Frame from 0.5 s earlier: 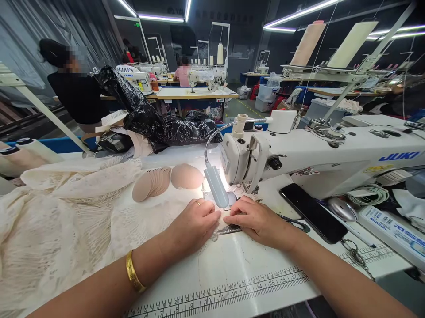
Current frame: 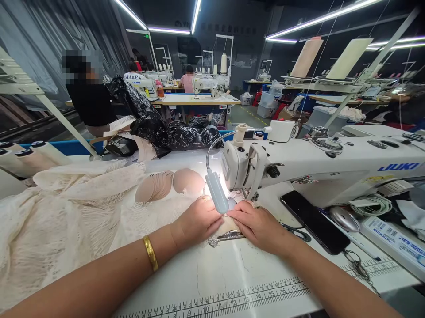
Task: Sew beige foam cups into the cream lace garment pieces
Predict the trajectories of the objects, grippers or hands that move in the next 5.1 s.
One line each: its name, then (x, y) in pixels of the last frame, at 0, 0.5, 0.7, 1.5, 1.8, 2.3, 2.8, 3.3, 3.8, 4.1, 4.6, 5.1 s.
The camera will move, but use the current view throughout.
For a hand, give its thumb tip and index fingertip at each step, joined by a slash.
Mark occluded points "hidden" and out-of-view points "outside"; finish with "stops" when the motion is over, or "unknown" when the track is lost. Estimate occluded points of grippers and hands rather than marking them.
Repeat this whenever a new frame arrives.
cream lace piece with foam cup: (196, 201) (201, 198) (201, 196) (195, 262) (204, 268) (208, 270) (214, 285) (210, 274) (213, 270) (214, 269) (245, 293) (228, 250)
left hand: (223, 216)/(222, 220) (222, 213)/(221, 216) (222, 206)/(219, 212) (192, 262)/(202, 253) (181, 235)/(183, 237) (188, 249)/(199, 252) (192, 261)/(214, 251) (194, 240)/(201, 243) (195, 236)/(207, 239) (200, 242)/(209, 240) (222, 312)/outside (215, 240)/(226, 255)
right hand: (240, 219)/(228, 220) (238, 217)/(229, 219) (238, 218)/(230, 219) (207, 281)/(210, 238) (229, 293)/(227, 255) (230, 276)/(227, 249) (232, 293)/(228, 253) (235, 274)/(230, 245) (233, 273)/(235, 239) (233, 274)/(236, 236) (241, 252)/(234, 225) (240, 218)/(229, 226)

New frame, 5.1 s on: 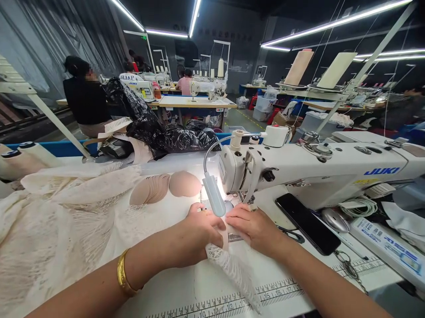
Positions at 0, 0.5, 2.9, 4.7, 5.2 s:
cream lace piece with foam cup: (224, 254) (227, 249) (226, 220) stops
left hand: (212, 243)/(223, 259) (207, 241)/(223, 255) (214, 216)/(218, 224) unknown
right hand: (237, 221)/(225, 229) (239, 220)/(226, 225) (247, 212)/(234, 208) (239, 216)/(226, 204) (243, 212)/(236, 210)

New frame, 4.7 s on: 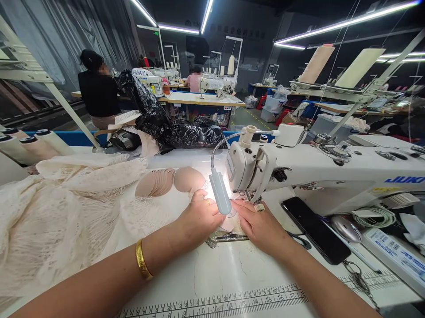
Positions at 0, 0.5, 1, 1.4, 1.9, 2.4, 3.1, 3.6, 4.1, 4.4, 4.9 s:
cream lace piece with foam cup: (229, 220) (229, 219) (229, 219) (227, 219) (215, 205) (210, 188) stops
cream lace piece: (141, 216) (141, 216) (141, 216) (141, 216) (141, 216) (141, 216) (135, 251) (189, 266) (200, 251) (199, 251) (201, 257)
beige foam cup: (189, 179) (189, 179) (189, 179) (189, 179) (189, 179) (189, 179) (189, 179) (189, 179) (189, 179) (193, 179) (187, 213)
right hand: (243, 215)/(230, 202) (248, 212)/(240, 209) (248, 212)/(241, 206) (247, 216)/(237, 212) (244, 224)/(230, 225) (240, 220)/(229, 220) (227, 244)/(219, 232) (203, 240)/(206, 253) (210, 228)/(210, 238) (210, 225)/(209, 235) (217, 219)/(211, 232)

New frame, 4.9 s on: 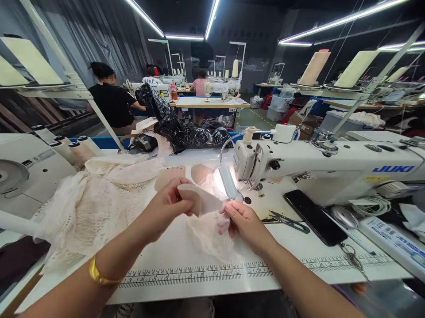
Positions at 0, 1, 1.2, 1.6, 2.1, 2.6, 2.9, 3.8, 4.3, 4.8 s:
cream lace piece: (212, 234) (198, 259) (203, 195) (209, 197) (213, 195) (214, 196) (214, 192) (218, 187) stops
beige foam cup: (200, 200) (207, 227) (201, 197) (211, 199) (216, 198) (216, 198) (216, 194) hidden hidden hidden
left hand: (194, 199)/(194, 188) (199, 236)/(190, 241) (182, 202)/(188, 199) (213, 215)/(218, 222) (216, 210)/(217, 219) (225, 211)/(221, 221) (229, 208)/(227, 213) (228, 202)/(229, 203) (222, 197)/(226, 203) (217, 193)/(219, 199)
right hand: (226, 202)/(220, 214) (228, 226)/(218, 218) (228, 217)/(215, 220) (237, 215)/(229, 219) (245, 214)/(234, 219) (246, 214)/(234, 217) (245, 211)/(234, 211) (247, 209)/(236, 210) (247, 208)/(237, 209) (242, 209)/(235, 211)

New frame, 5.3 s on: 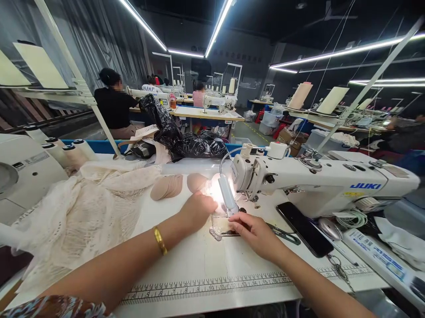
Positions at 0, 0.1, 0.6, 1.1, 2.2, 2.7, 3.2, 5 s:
cream lace piece: (214, 194) (217, 211) (203, 248) (208, 250) (214, 249) (233, 264) (236, 253) (229, 231)
beige foam cup: hidden hidden (207, 251) (210, 255) (215, 253) (230, 233) (235, 229) (225, 218)
left hand: (207, 208)/(208, 216) (207, 216)/(210, 225) (210, 241)/(213, 227) (206, 232)/(212, 228) (213, 225)/(215, 226) (220, 254)/(222, 264) (220, 237)/(225, 245) (211, 220)/(223, 223)
right hand: (231, 221)/(228, 223) (229, 218)/(226, 215) (216, 259)/(215, 241) (220, 243)/(221, 221) (224, 242)/(226, 218) (236, 225)/(230, 232) unknown

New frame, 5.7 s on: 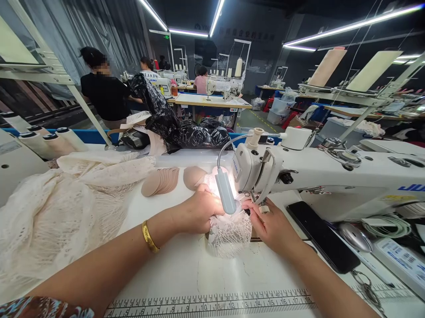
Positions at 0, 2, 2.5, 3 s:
cream lace piece: (230, 228) (225, 213) (228, 216) (228, 216)
left hand: (214, 218)/(218, 223) (208, 224)/(218, 223) unknown
right hand: (255, 211)/(243, 211) (256, 222)/(234, 209) (255, 220)/(235, 214) (254, 219)/(234, 210)

